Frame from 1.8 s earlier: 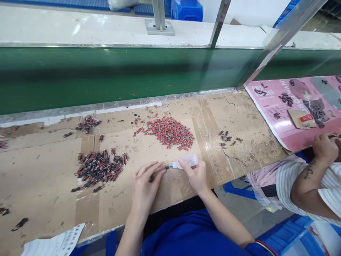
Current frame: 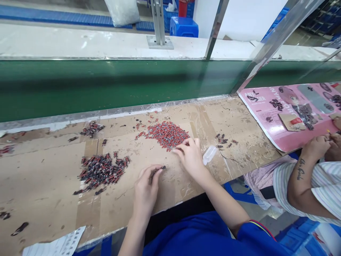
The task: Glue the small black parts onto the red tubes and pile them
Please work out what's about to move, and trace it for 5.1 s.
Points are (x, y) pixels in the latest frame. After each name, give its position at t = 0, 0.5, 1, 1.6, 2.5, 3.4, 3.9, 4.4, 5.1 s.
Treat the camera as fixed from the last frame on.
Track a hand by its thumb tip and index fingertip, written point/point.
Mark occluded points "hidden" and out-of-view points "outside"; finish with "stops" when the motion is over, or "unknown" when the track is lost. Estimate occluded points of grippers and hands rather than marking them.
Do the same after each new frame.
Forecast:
clear glue bottle with teal nozzle: (209, 154) (209, 154) (209, 154) (209, 154) (209, 154) (214, 158) (194, 163) (190, 163) (191, 163)
small black part: (163, 168) (160, 168) (168, 155) (169, 159) (205, 143) hidden hidden hidden hidden
small red tube: hidden hidden (170, 153) (169, 157) (204, 144) hidden hidden hidden hidden
small black part: hidden hidden hidden hidden (147, 181) (164, 175) (171, 172) (173, 166) (172, 166)
left hand: (160, 170)/(161, 168) (158, 170)/(158, 168) (168, 160)/(167, 157) (169, 160)/(168, 159) (180, 167)/(172, 152) unknown
right hand: (174, 148)/(175, 149) (166, 151)/(167, 152) (170, 153)/(169, 154) (169, 157)/(167, 157) (206, 146)/(204, 143) (212, 151)/(208, 158) (192, 158)/(191, 162) (185, 160)/(185, 163) (186, 160)/(186, 163)

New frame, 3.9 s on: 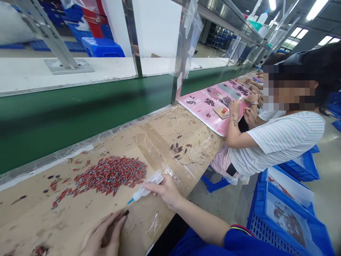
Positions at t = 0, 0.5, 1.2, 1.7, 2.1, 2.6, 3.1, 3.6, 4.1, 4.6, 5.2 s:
clear glue bottle with teal nozzle: (148, 187) (146, 188) (147, 187) (146, 188) (166, 172) (171, 173) stops
small black part: (126, 213) (121, 207) (121, 207) (122, 206) (123, 207) (118, 213) (122, 209) (115, 208) (112, 214) (115, 213) (107, 215)
left hand: (120, 217)/(119, 212) (121, 210)/(121, 207) (121, 209)/(122, 208) (121, 209)/(122, 208) (121, 209)/(127, 206) (115, 219)/(120, 215) (117, 216)/(116, 210) (115, 213)/(118, 208) (118, 216)/(120, 211) (119, 215)/(120, 211) (115, 220)/(114, 214)
right hand: (142, 185)/(145, 187) (137, 190)/(141, 191) (139, 188)/(142, 191) (138, 190)/(143, 193) (160, 175)/(165, 166) (137, 183)/(139, 182) (133, 186)/(131, 185) (122, 205)/(121, 209) (127, 206)/(120, 215) (126, 212)/(118, 220) (116, 213)/(113, 210)

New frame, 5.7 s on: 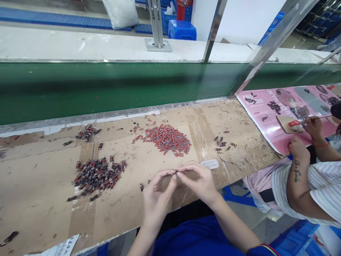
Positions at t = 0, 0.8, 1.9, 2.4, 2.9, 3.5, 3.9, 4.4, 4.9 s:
clear glue bottle with teal nozzle: (209, 164) (208, 162) (187, 164) (182, 165) (184, 164) (186, 164) (188, 162) stops
small black part: (142, 187) (160, 175) (165, 171) (165, 170) (165, 170) (165, 171) (156, 175) (144, 177) (148, 170)
left hand: (176, 175)/(175, 172) (147, 183)/(161, 177) (162, 175)/(166, 171) (162, 174)/(165, 171) (162, 174)/(165, 171) (162, 173)/(164, 171) (153, 175)/(159, 175) (144, 178)/(149, 175) (150, 172)/(153, 167)
right hand: (178, 174)/(175, 172) (204, 166)/(203, 158) (184, 162)/(184, 167) (180, 164)/(181, 169) (183, 162)/(182, 166) (185, 161)/(184, 166) (188, 157)/(194, 149) (166, 150)/(165, 152) (156, 164)/(152, 164)

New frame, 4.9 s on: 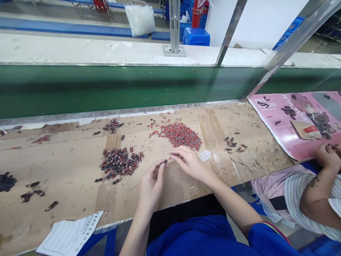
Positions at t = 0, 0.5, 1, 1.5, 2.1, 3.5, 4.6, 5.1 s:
clear glue bottle with teal nozzle: (204, 156) (204, 156) (204, 156) (204, 156) (204, 156) (190, 164) (190, 166) (200, 163)
small black part: (165, 161) (169, 163) (170, 164) (172, 164) (215, 142) hidden hidden hidden
small red tube: (170, 156) (170, 161) (170, 162) (173, 162) (214, 142) hidden hidden hidden
small black part: hidden hidden hidden hidden (157, 178) (172, 172) (172, 173) (166, 171)
left hand: (166, 164)/(167, 161) (168, 166)/(169, 162) (172, 166)/(173, 164) (175, 164)/(175, 163) (159, 167)/(155, 157) (169, 175)/(169, 171) (169, 175)/(169, 172) (163, 174)/(168, 172)
right hand: (171, 157)/(168, 157) (170, 160)/(168, 162) (170, 162)/(168, 164) (173, 162)/(172, 162) (217, 142)/(214, 143) (185, 165)/(185, 170) (185, 165)/(185, 170) (195, 161)/(201, 154)

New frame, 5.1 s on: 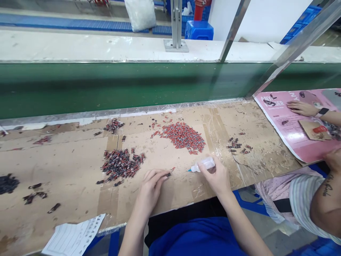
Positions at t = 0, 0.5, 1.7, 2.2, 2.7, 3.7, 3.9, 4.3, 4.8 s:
clear glue bottle with teal nozzle: (204, 165) (207, 160) (207, 160) (207, 160) (207, 160) (207, 160) (210, 160) (216, 162) (208, 168)
small black part: (168, 174) (158, 174) (173, 169) (175, 172) hidden hidden hidden hidden hidden
small black part: hidden hidden hidden hidden hidden hidden (170, 171) (182, 177) (181, 174)
left hand: (166, 176)/(170, 174) (157, 176)/(159, 174) (174, 174)/(173, 169) (177, 174)/(176, 171) (80, 177)/(59, 178) (152, 169)/(151, 176) (170, 166)/(169, 169) (182, 177)/(181, 179) (172, 181)/(183, 173)
right hand: (198, 163)/(204, 155) (172, 168)/(172, 169) (171, 171)/(173, 167) (178, 170)/(172, 170) (231, 141)/(229, 136) (206, 163)/(204, 155) (206, 167)/(207, 156) (217, 162)/(210, 157) (205, 168)/(205, 164)

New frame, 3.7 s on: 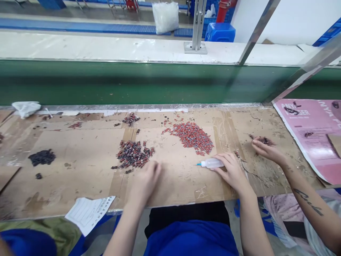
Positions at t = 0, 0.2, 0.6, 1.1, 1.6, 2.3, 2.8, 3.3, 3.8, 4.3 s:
clear glue bottle with teal nozzle: (213, 164) (216, 164) (223, 167) (214, 172) (213, 172) (205, 171) (207, 171) stops
small black part: hidden (176, 168) (187, 176) (186, 173) (185, 175) (186, 174) (186, 174) (186, 174) (180, 173) (175, 171)
left hand: (160, 163)/(157, 170) (176, 164)/(175, 166) (186, 176)/(186, 178) (177, 179)/(187, 173) (183, 177)/(185, 174) (182, 174)/(184, 172) (182, 173)/(183, 173) (182, 172)/(184, 171) (175, 171)/(181, 174) (171, 174)/(175, 171)
right hand: (212, 166)/(210, 158) (211, 170)/(214, 160) (224, 166)/(217, 161) (211, 171)/(210, 167) (208, 170)/(208, 168) (200, 169)/(199, 171) (202, 169)/(201, 171) (204, 167)/(202, 170) (207, 155)/(203, 154) (198, 152)/(197, 155)

